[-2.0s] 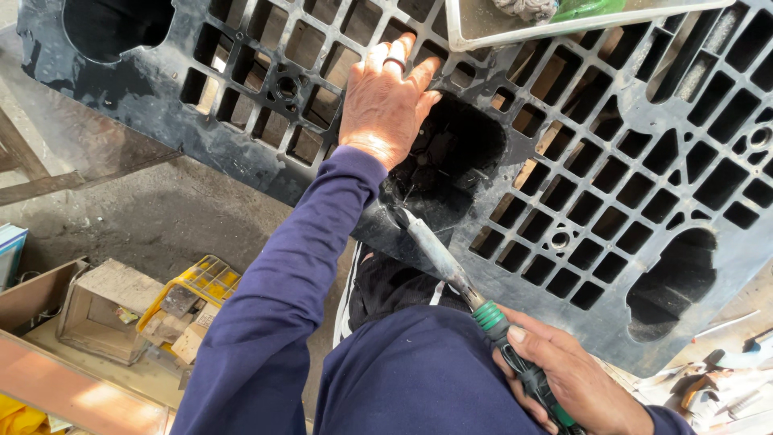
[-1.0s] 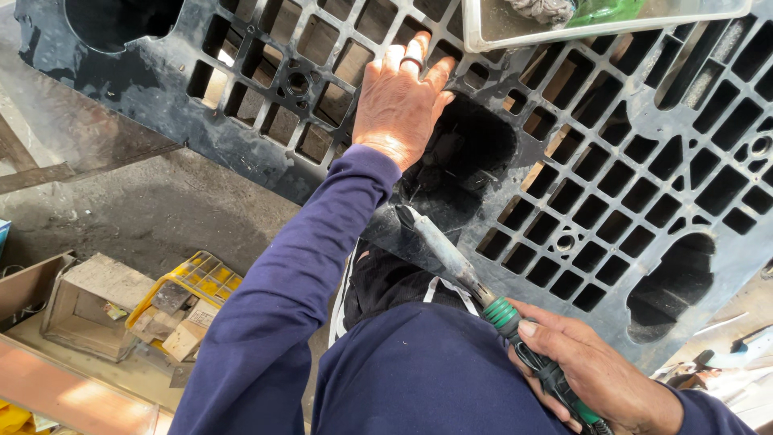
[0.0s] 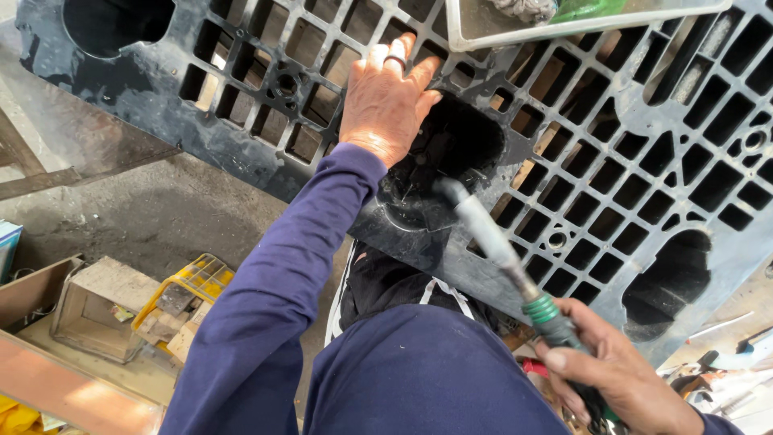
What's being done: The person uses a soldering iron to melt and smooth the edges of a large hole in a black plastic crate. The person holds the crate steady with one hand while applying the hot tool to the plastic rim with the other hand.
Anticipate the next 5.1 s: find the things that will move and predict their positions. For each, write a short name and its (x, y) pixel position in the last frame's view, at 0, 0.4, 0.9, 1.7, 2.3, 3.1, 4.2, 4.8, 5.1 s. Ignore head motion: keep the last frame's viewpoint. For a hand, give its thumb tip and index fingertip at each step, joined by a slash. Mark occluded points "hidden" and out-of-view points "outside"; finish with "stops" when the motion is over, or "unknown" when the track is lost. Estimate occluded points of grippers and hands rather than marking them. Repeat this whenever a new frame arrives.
soldering iron with green and black handle: (533, 298) (534, 286) (504, 261) (512, 245) (510, 259) (521, 269) (520, 259) stops
left hand: (436, 95)/(433, 56) (436, 96)/(431, 57) (433, 96)/(426, 56) (437, 108)/(421, 46) (379, 265)/(386, 246) (381, 261)/(392, 247) (382, 268)/(393, 247) stops
right hand: (546, 353)/(534, 322) (548, 337)/(550, 285) (524, 302)/(517, 253) (532, 285)/(515, 229) (536, 295)/(511, 231) (550, 303)/(525, 247) (551, 294)/(520, 234) stops

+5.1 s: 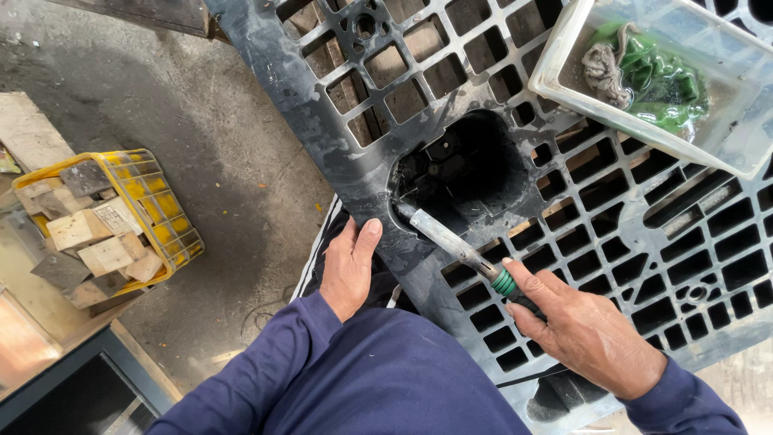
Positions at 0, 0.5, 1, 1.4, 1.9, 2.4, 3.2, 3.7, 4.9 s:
soldering iron with green and black handle: (495, 275) (497, 282) (497, 278) (498, 271) (498, 270) (550, 266) (539, 253) (518, 258) (509, 252)
left hand: (374, 222)/(381, 208) (371, 221)/(379, 209) (373, 223)/(382, 208) (376, 221)/(385, 212) (377, 220)/(387, 210) (376, 216)/(385, 203) (380, 222)/(385, 217) (381, 225)/(386, 224) (380, 221)/(384, 218)
right hand: (507, 314)/(505, 252) (510, 319)/(508, 267) (507, 318)/(503, 255) (514, 312)/(507, 247) (515, 311)/(509, 247) (587, 311)/(579, 261) (565, 281)/(551, 240) (546, 283)/(530, 246) (530, 280)/(520, 238)

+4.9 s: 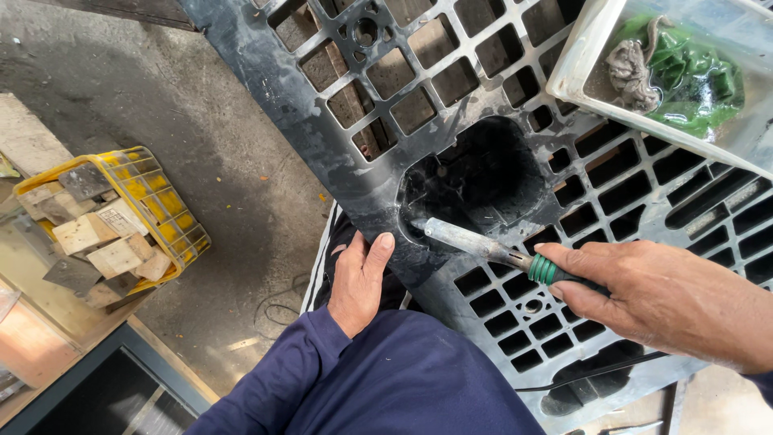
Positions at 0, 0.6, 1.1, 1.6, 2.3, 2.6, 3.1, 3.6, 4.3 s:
soldering iron with green and black handle: (529, 265) (545, 275) (531, 277) (524, 271) (525, 271) (529, 271) (564, 280) (537, 288) (528, 278)
left hand: (388, 236)/(394, 226) (380, 235)/(389, 222) (381, 233)/(388, 221) (383, 237)/(389, 225) (380, 240)/(388, 223) (384, 240)/(389, 223) (390, 253)/(388, 230) (388, 250)/(391, 232) (391, 247)/(394, 230)
right hand: (552, 298)/(542, 246) (579, 302)/(564, 264) (556, 305)/(543, 264) (548, 295)/(528, 256) (550, 297)/(542, 267) (550, 295)/(545, 266) (589, 311)/(580, 278) (575, 316)/(560, 285) (546, 306)/(531, 267)

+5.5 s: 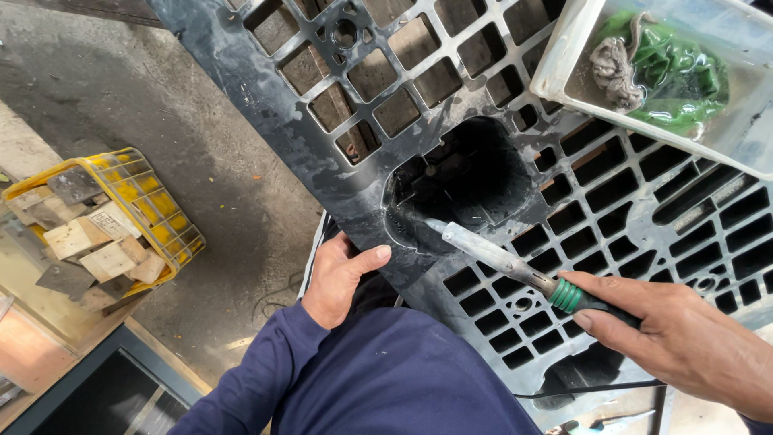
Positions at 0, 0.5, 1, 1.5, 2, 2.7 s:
soldering iron with green and black handle: (553, 289) (538, 290) (528, 278) (527, 274) (532, 285) (540, 290)
left hand: (385, 251)/(390, 232) (383, 244)/(388, 226) (384, 241)/(388, 224) (383, 241)/(385, 222) stops
right hand: (579, 319)/(569, 287) (565, 315)/(556, 281) (555, 306)/(538, 264) (557, 301)/(545, 268) (558, 304)/(549, 269) (573, 318)/(557, 287)

